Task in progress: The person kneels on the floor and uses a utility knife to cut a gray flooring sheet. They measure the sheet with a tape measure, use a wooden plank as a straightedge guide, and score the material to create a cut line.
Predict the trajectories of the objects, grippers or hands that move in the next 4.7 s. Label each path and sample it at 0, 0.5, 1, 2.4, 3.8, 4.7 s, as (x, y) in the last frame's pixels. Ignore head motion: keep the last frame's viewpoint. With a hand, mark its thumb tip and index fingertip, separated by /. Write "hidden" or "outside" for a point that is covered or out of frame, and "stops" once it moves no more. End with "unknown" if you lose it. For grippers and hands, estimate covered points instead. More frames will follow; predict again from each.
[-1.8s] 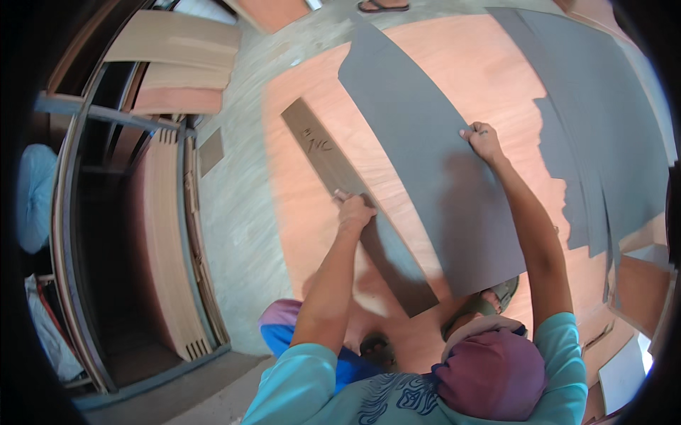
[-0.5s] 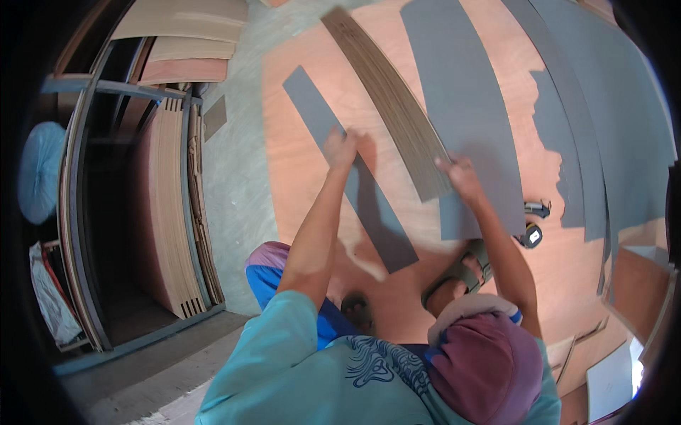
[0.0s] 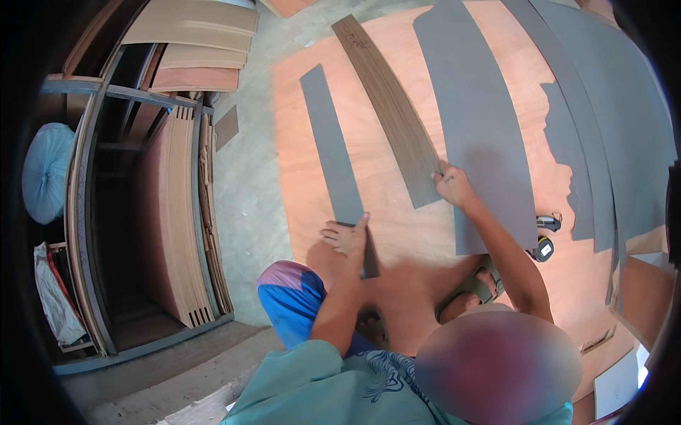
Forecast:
narrow gray strip with white back: (339, 170) (315, 158) (309, 141) (408, 246) (530, 172) (587, 225)
left hand: (369, 216)/(325, 223) (304, 226)/(280, 222) (291, 183)/(299, 186) (399, 213)/(421, 172) (498, 207)/(517, 198) (586, 203)/(604, 162)
right hand: (434, 175)/(437, 167) (461, 238)/(462, 228) (469, 271)/(471, 258) outside (543, 259)/(568, 224) (533, 327)/(537, 315)

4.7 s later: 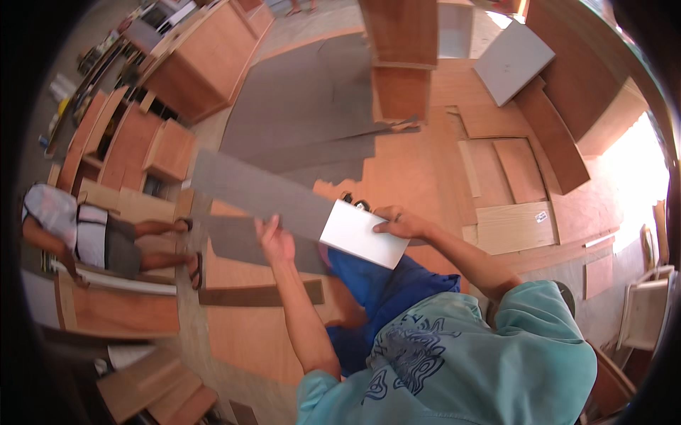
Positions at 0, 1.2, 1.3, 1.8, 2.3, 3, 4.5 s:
narrow gray strip with white back: (298, 209) (380, 249) (379, 249) (363, 230) (376, 232) (430, 246) hidden
left hand: (281, 217)/(268, 200) (381, 287)/(382, 260) (391, 294)/(387, 269) (355, 241)/(352, 251) (373, 232)/(338, 219) (424, 307)/(423, 301) (356, 328)/(344, 318)
right hand: (376, 228)/(374, 224) (386, 242)/(383, 239) (385, 239)/(381, 240) (381, 244)/(372, 238) (389, 245)/(384, 240) (435, 266)/(428, 255) (396, 231)/(387, 223)

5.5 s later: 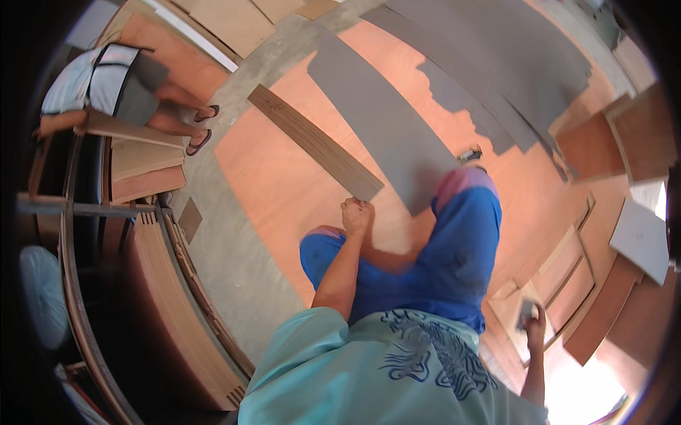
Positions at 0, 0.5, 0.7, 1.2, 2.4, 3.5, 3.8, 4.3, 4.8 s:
wood-grain plank with handwriting: (315, 142) (313, 135) (306, 136) (290, 145) (290, 145) (328, 169) (368, 132) (479, 209) (402, 200)
wide gray sheet with jagged end: (378, 122) (378, 122) (378, 122) (383, 113) (298, 198) (259, 149) (280, 121) (320, 124) (317, 124)
left hand: (365, 205)/(354, 203) (388, 181)/(360, 176) (376, 183)/(347, 177) (411, 199)/(404, 204) (263, 261)/(262, 255) (202, 197)/(206, 190) (229, 165)/(231, 160) (269, 194)/(264, 198) (363, 181)/(354, 186)
right hand: (522, 319)/(527, 310) (513, 401)/(512, 406) (512, 398)/(510, 404) (519, 335)/(513, 344) (401, 253)/(396, 245) (351, 206)/(345, 177) (480, 185)/(449, 159) (602, 280)/(593, 238) (557, 307)/(553, 276)

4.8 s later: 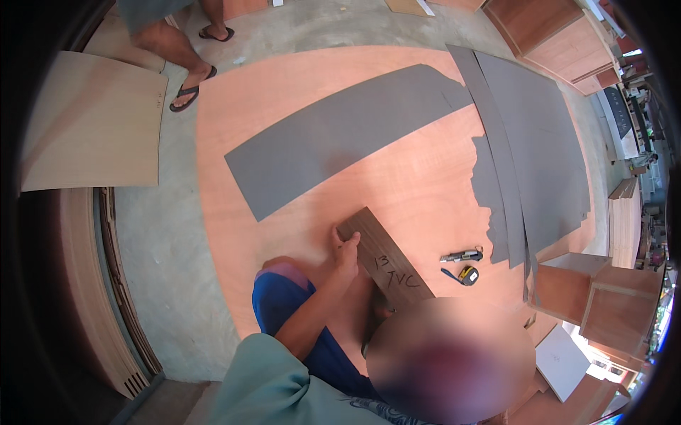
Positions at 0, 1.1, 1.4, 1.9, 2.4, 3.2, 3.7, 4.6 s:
wood-grain plank with handwriting: (413, 292) (337, 166) (329, 173) (307, 177) (341, 153) (313, 171) (352, 126) (373, 114)
wide gray sheet with jagged end: (340, 130) (357, 119) (349, 146) (345, 180) (318, 206) (353, 178) (327, 203) (339, 211)
left hand: (357, 226)/(340, 220) (276, 202)/(248, 200) (256, 243)/(249, 229) (240, 280)/(232, 264) (221, 289)/(209, 274) (246, 263)/(236, 249) (239, 289)/(224, 273) (235, 289)/(229, 286)
right hand: (483, 407)/(490, 384) (379, 277)/(383, 238) (361, 284)/(367, 245) (331, 289)/(340, 252) (397, 240)/(398, 201) (349, 272)/(353, 235) (423, 195)/(418, 167) (489, 248)/(499, 242)

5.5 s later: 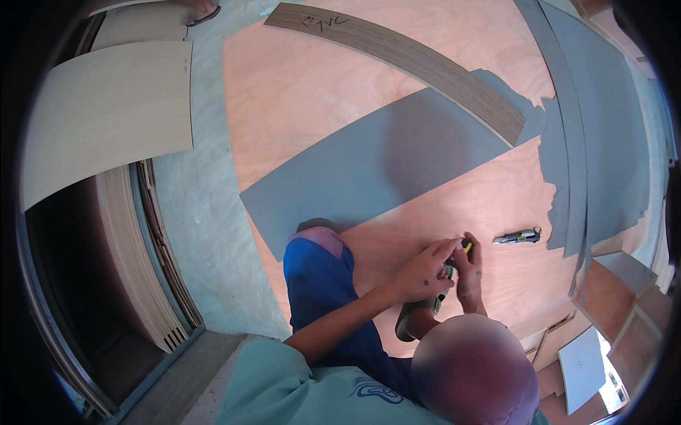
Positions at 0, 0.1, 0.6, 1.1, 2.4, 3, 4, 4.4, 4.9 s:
black and yellow tape measure: (463, 250) (441, 252) (387, 238) (379, 261) (241, 264) (251, 259) (262, 266) (268, 258) (237, 225)
left hand: (450, 271)/(454, 239) (441, 265)/(442, 233) (388, 240)/(389, 219) (383, 272)/(384, 242) (249, 256)/(254, 256) (259, 254)/(261, 252) (270, 257)/(271, 258) (274, 252)/(270, 255) (246, 212)/(246, 213)
right hand: (457, 246)/(463, 234) (448, 242)/(445, 232) (398, 253)/(399, 230) (387, 259)/(386, 252) (403, 155)/(406, 156) (395, 187)/(394, 184) (402, 188)/(398, 185) (405, 186)/(401, 185) (373, 136)/(370, 137)

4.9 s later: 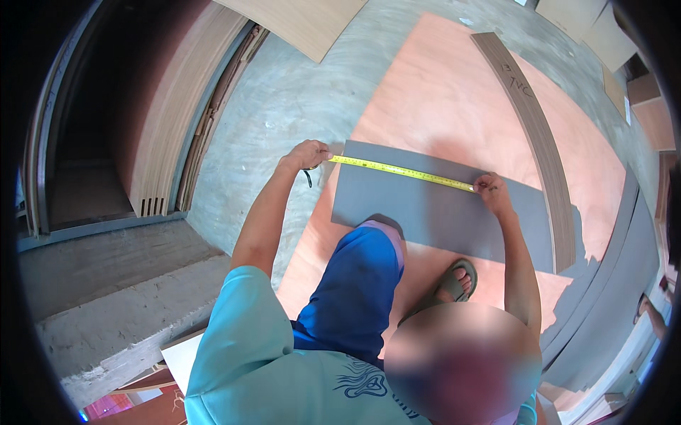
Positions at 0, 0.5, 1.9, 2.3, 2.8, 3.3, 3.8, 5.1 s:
black and yellow tape measure: (315, 161) (330, 156) (329, 151) (330, 152) (329, 152) (328, 153) (325, 154) (357, 173)
left hand: (329, 157)/(325, 157) (342, 150)/(346, 153) (345, 148)/(346, 152) (345, 148)/(347, 152) (346, 148)/(344, 152) (345, 148)/(343, 152) (342, 148)/(338, 152) (375, 155)/(373, 165)
right hand: (478, 188)/(476, 187) (485, 185)/(484, 184) (486, 184)/(486, 184) (487, 186)/(486, 186) (487, 185)/(485, 185) (491, 183)/(486, 183) (486, 181)/(483, 178) (545, 260)/(575, 242)

